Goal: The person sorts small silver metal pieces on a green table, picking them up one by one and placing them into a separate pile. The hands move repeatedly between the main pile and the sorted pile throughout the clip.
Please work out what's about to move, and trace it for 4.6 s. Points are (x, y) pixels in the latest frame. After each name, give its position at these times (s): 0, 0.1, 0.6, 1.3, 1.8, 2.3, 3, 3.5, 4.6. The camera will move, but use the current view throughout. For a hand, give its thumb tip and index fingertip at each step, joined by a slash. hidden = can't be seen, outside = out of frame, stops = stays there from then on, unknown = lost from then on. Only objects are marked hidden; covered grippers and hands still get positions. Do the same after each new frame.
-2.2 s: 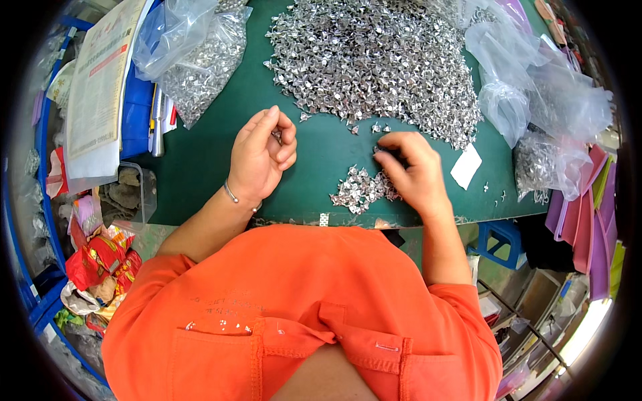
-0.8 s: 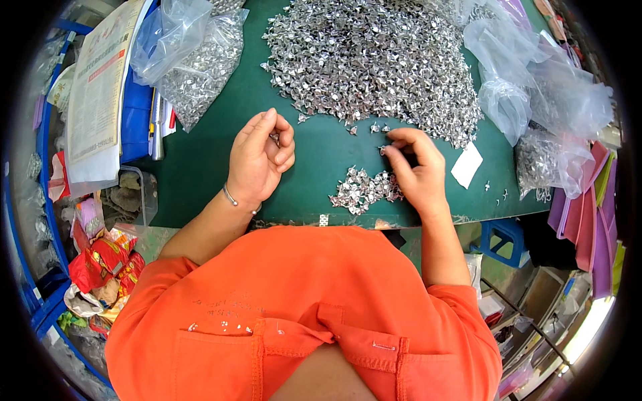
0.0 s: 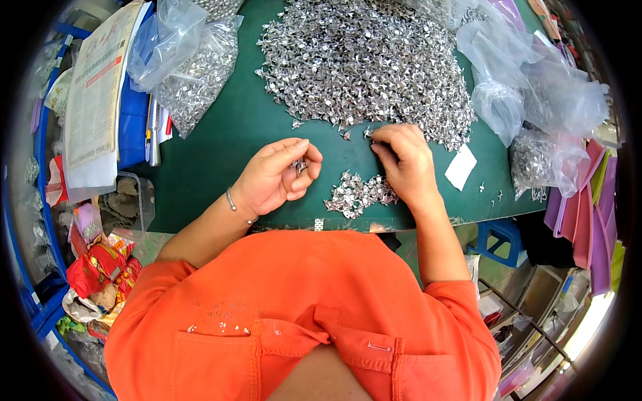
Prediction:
small silver metal piece: (346, 135) (346, 135) (346, 135) (346, 135) (346, 135) (346, 135) (347, 136) (352, 154) hidden
right hand: (378, 145)/(378, 135) (378, 147)/(379, 139) (404, 138)/(404, 135) (399, 139)/(401, 132) (372, 136)/(372, 132) (369, 150)/(370, 143) (357, 141)/(357, 134) (376, 145)/(376, 138) (343, 165)/(346, 157)

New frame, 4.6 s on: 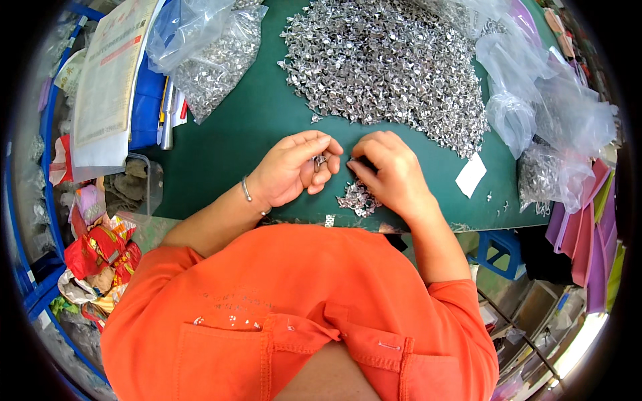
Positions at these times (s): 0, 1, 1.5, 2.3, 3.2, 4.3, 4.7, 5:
small silver metal piece: hidden hidden hidden (392, 145) (385, 152) (382, 156) hidden hidden
right hand: (357, 163)/(361, 156) (376, 157)/(365, 147) (420, 146)/(406, 131) (400, 162)/(403, 155) (391, 161)/(391, 156) (387, 155)/(389, 149) (386, 138)/(388, 134) (408, 138)/(409, 131)

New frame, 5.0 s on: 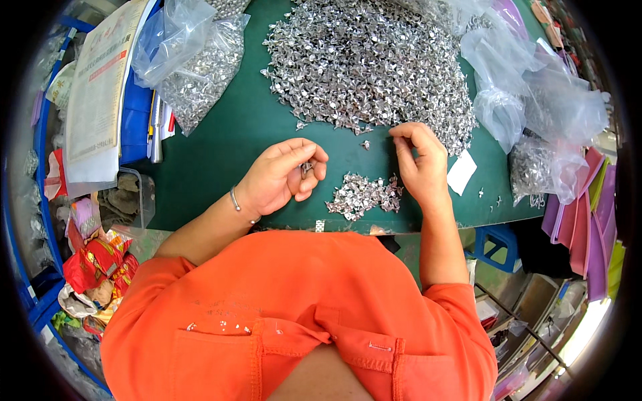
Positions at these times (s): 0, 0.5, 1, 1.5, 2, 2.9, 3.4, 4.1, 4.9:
small silver metal piece: hidden hidden (376, 144) (378, 146) (385, 159) hidden hidden hidden hidden
small silver metal piece: hidden hidden (358, 135) (358, 135) (358, 135) (358, 148) (349, 179) hidden hidden
right hand: (395, 140)/(395, 133) (368, 161)/(363, 151) (396, 143)/(397, 139) (383, 152)/(385, 146) (395, 153)/(395, 148) (375, 155)/(372, 151) (365, 179)/(357, 168) (401, 148)/(389, 132) (392, 154)/(398, 149)

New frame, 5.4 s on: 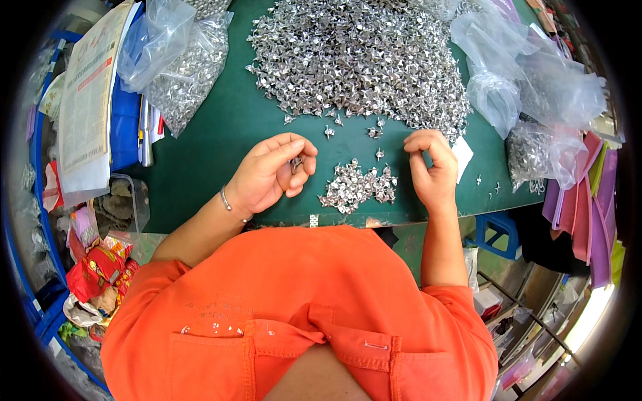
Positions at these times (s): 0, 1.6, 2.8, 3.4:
right hand: (408, 154)/(404, 149) (381, 161)/(382, 153) (388, 141)/(390, 133) (382, 128)/(384, 127)

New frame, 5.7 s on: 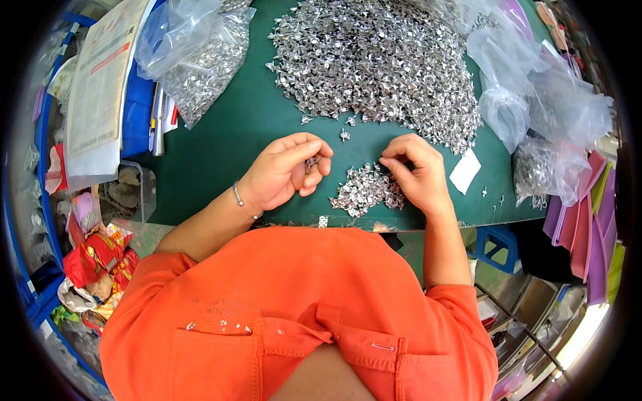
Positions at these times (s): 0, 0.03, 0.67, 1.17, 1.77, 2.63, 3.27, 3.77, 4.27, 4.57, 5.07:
right hand: (384, 160)/(388, 155) (384, 163)/(387, 159) (373, 143)/(371, 136) (370, 148)/(372, 142) (367, 151)/(361, 145) (351, 138)/(352, 128) (394, 125)/(386, 116) (379, 147)/(377, 141) (366, 166)/(362, 157) (325, 121)/(312, 108) (364, 16)/(368, 1)

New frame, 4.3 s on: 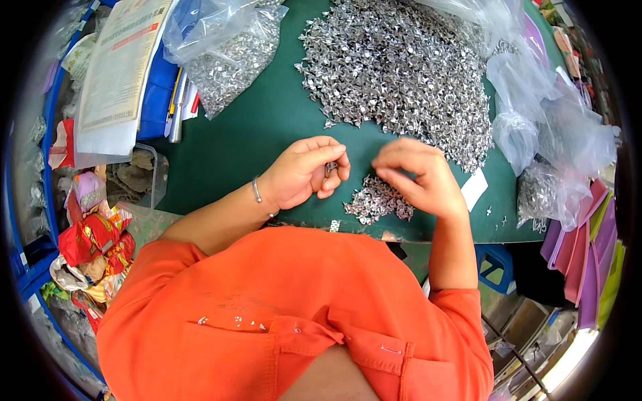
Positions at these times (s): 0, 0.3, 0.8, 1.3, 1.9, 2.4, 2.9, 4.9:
left hand: (337, 145)/(343, 161) (336, 148)/(337, 164) (336, 148)/(339, 165) (340, 158)/(339, 175) (336, 155)/(337, 171) stops
right hand: (382, 175)/(379, 166) (346, 127)/(335, 112) (394, 29)/(399, 15) (343, 136)/(332, 119) (422, 162)/(415, 150) (430, 161)/(428, 153) (432, 165)/(436, 157) (431, 164)/(436, 152)

